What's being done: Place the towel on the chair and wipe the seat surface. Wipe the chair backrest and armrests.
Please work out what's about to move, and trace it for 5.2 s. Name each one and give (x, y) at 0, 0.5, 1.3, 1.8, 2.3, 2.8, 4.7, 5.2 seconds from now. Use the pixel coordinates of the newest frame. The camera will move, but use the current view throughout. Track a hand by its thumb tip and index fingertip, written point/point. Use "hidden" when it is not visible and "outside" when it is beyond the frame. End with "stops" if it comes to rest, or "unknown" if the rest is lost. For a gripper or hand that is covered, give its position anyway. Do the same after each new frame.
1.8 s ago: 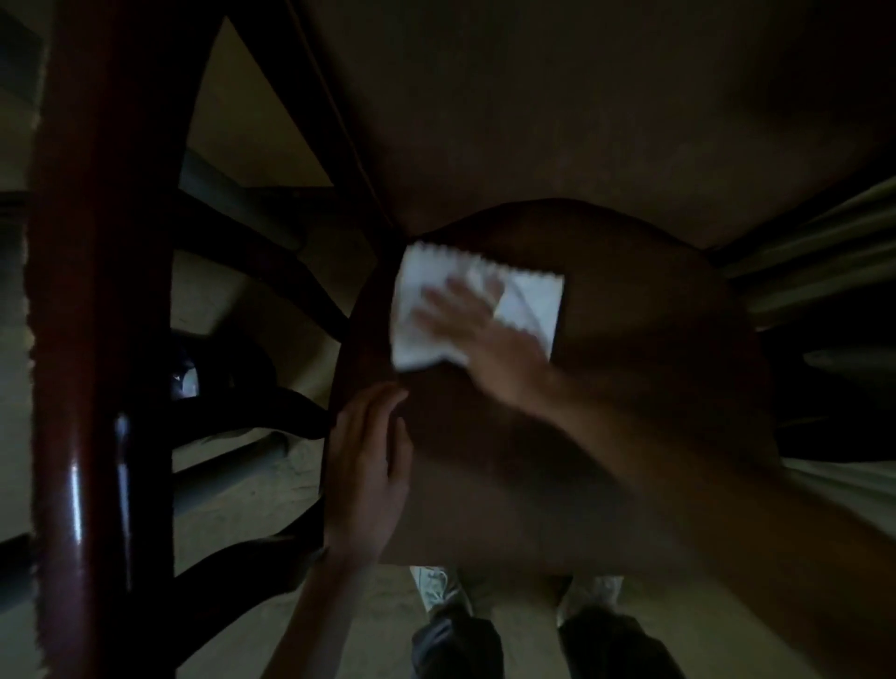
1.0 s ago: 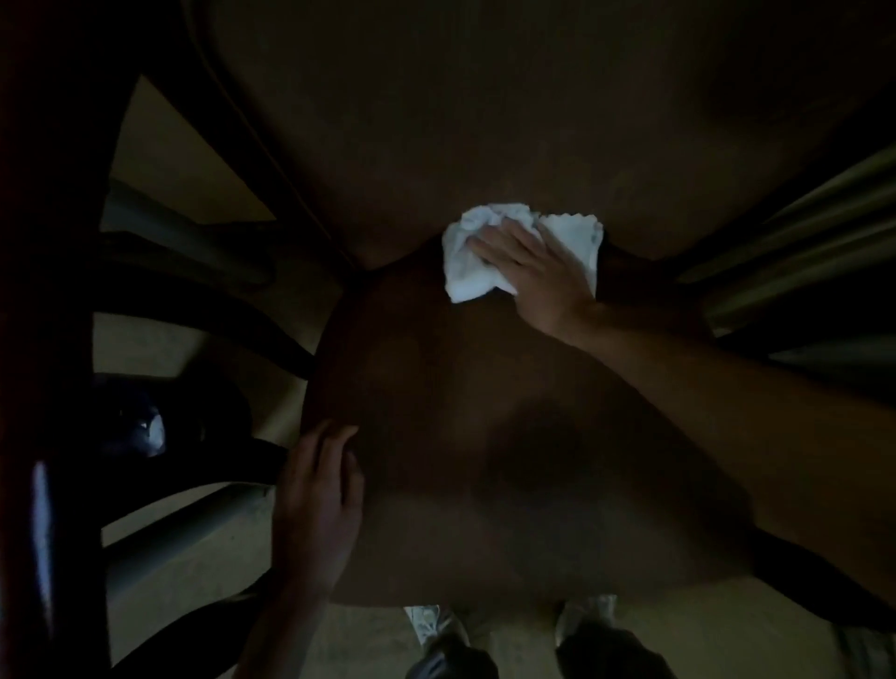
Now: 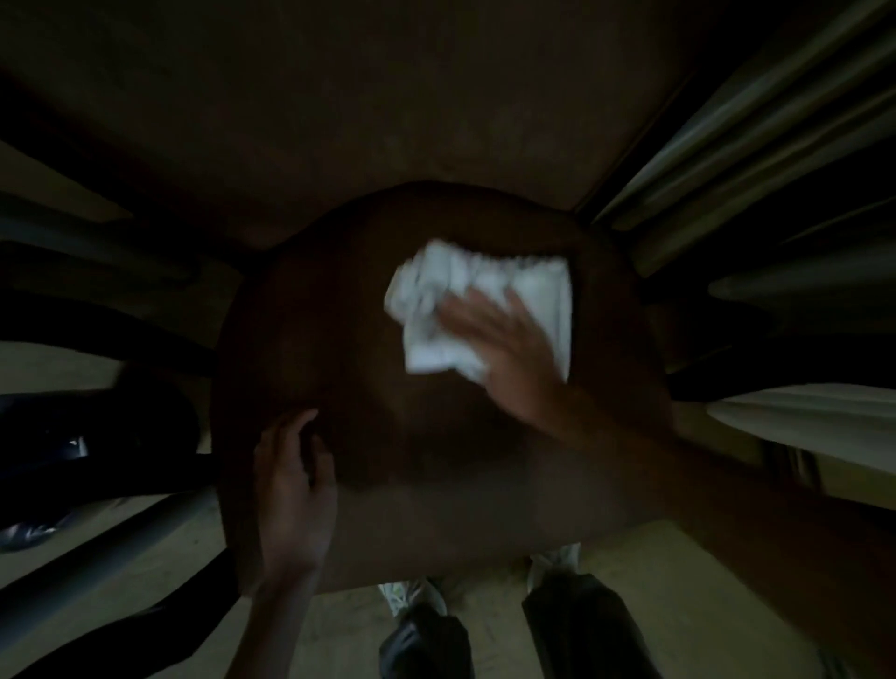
white towel: (483, 311) (497, 194) (501, 260) (585, 513) (615, 431) (605, 516) hidden hidden
left hand: (314, 446)/(312, 412) (321, 444)/(324, 412) (303, 453)/(307, 427) (337, 464)/(344, 435) (338, 476)/(348, 449) (414, 513)/(431, 475) unknown
right hand: (473, 351)/(443, 313) (500, 238)/(428, 189) (503, 296)/(469, 277) (598, 561)/(547, 529) (590, 482)/(576, 426) (609, 553)/(608, 485) unknown

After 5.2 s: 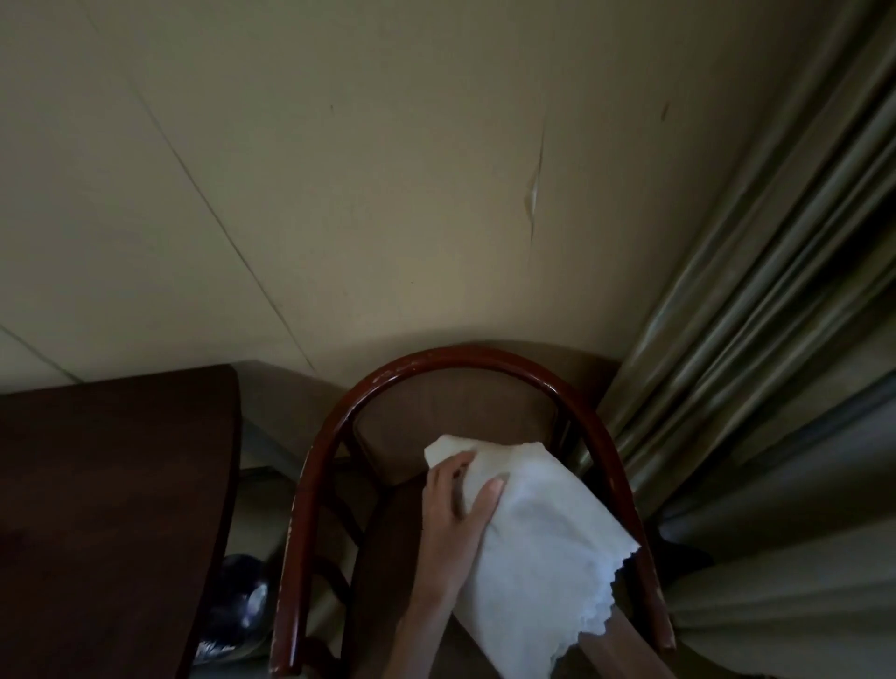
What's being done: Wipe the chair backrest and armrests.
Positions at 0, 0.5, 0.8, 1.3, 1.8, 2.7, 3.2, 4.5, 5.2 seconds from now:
white towel: hidden hidden (494, 535) (447, 536) (441, 497) (481, 515) (425, 496) (375, 380) (450, 353)

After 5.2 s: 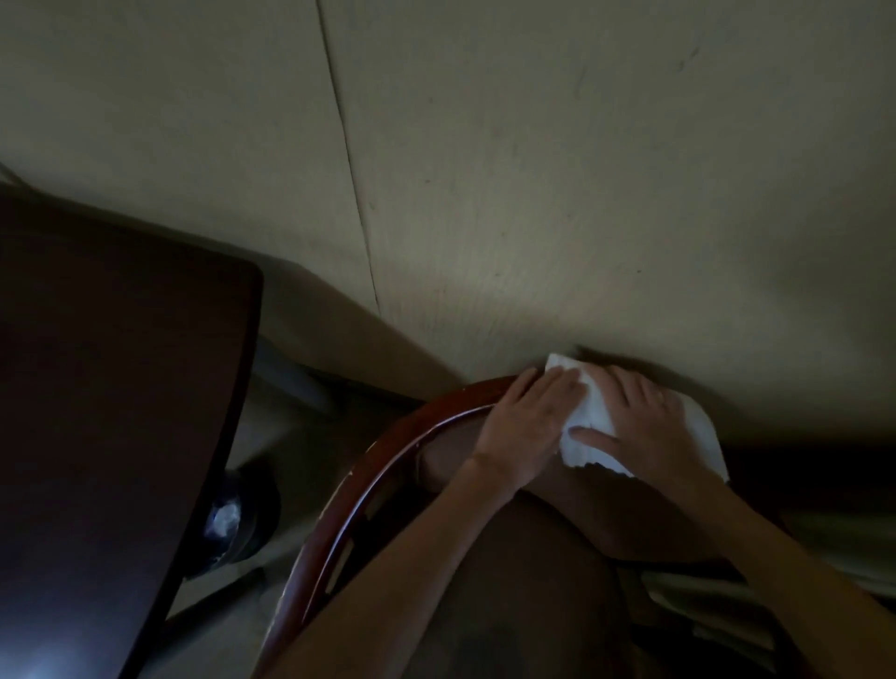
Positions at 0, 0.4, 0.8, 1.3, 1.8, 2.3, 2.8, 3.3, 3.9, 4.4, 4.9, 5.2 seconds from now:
white towel: (630, 417) (564, 405) (628, 416) (478, 405) (637, 425) (499, 406) (507, 403) (509, 407) (618, 501) outside outside outside
left hand: (557, 425)/(581, 376) (454, 420)/(444, 379) (409, 458)/(395, 422) (400, 459)/(389, 419) (400, 460)/(388, 419) (408, 454)/(394, 413) (459, 386)/(455, 379) (487, 389)/(485, 372) (632, 489)/(609, 442) (677, 666)/(695, 667) (487, 635)/(489, 586) outside/(507, 615)
right hand: (573, 428)/(600, 378) (504, 416)/(516, 372) (575, 426)/(597, 371) (424, 437)/(429, 388) (570, 425)/(610, 383) (448, 433)/(451, 375) (554, 432)/(556, 426) unknown

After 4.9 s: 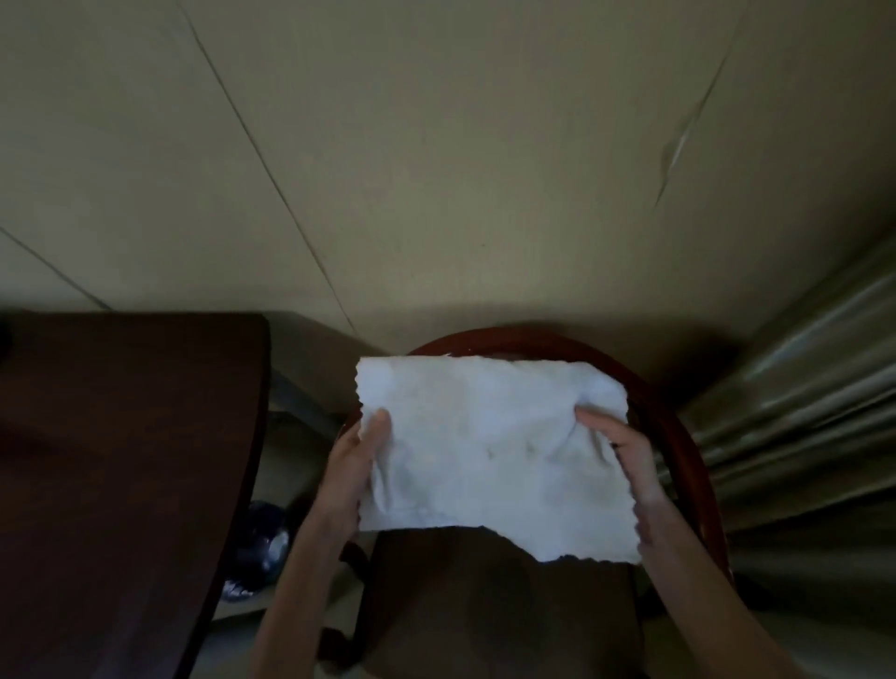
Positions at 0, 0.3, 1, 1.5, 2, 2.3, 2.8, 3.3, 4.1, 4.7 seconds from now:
white towel: (496, 452) (497, 468) (351, 506) (296, 540) (305, 579) (318, 574) (318, 576) (348, 467) (477, 347) (579, 375)
left hand: (388, 409)/(402, 410) (421, 432)/(405, 409) (320, 485)/(329, 467) (251, 534)/(249, 530) (266, 588)/(255, 598) (334, 571)/(278, 563) (339, 583)/(285, 574) (371, 479)/(326, 462) (482, 352)/(470, 307) (581, 383)/(589, 335)
right hand: (574, 419)/(556, 410) (516, 430)/(502, 413) (345, 494)/(358, 473) (301, 518)/(306, 486) (303, 543)/(317, 526) (314, 544)/(330, 522) (314, 614)/(272, 570) (357, 488)/(322, 454) (465, 342)/(479, 297) (568, 374)/(600, 339)

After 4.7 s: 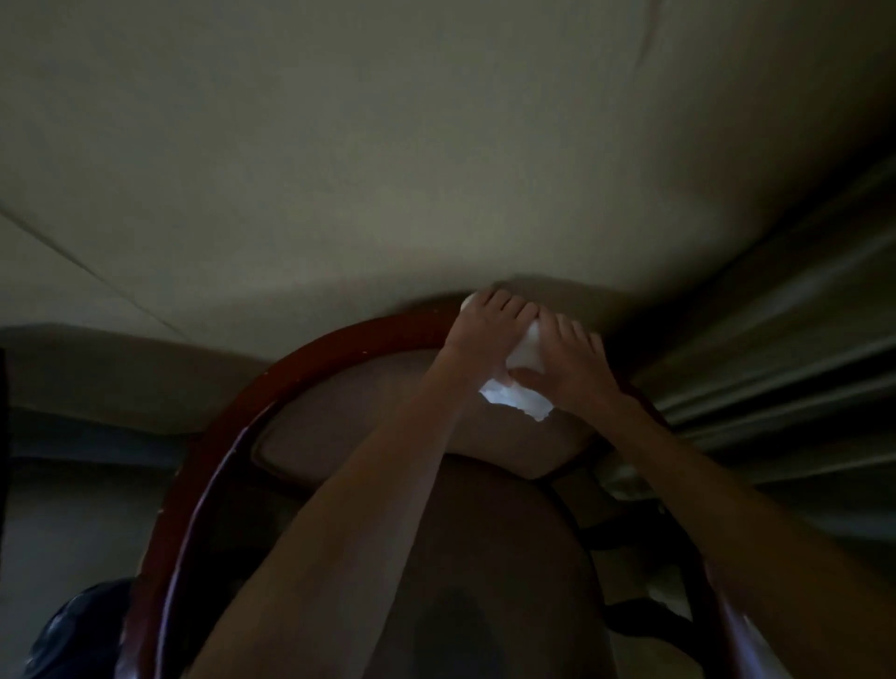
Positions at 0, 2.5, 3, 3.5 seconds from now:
white towel: (518, 364) (262, 422) (231, 468) (197, 517)
left hand: (522, 376)/(525, 305) (270, 439)/(221, 399) unknown
right hand: (503, 366)/(540, 309) (255, 459)/(227, 393) unknown

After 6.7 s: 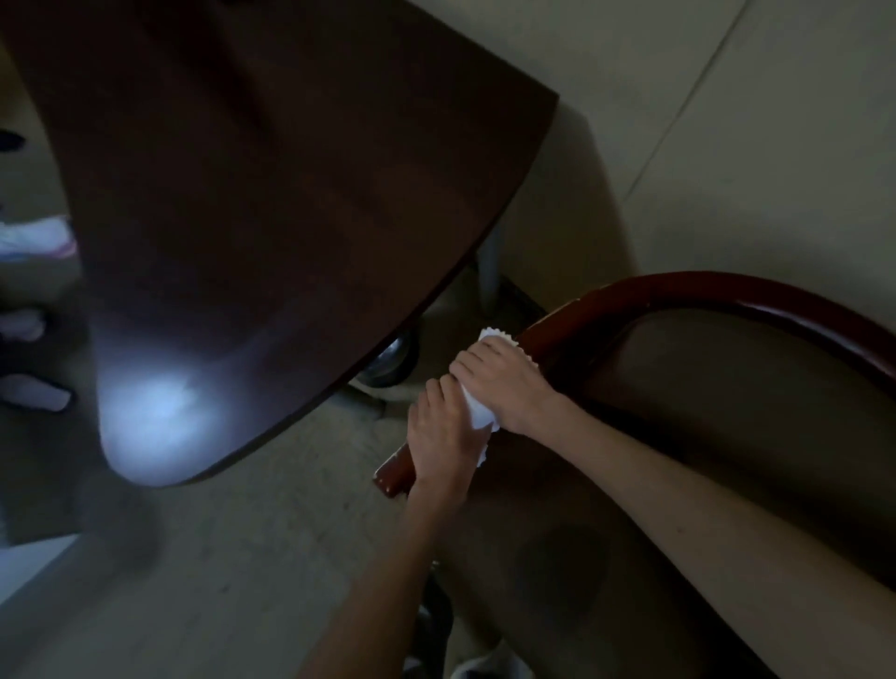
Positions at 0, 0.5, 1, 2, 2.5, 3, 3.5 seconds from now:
white towel: (480, 399) (449, 405) (404, 414) (839, 542) outside outside hidden

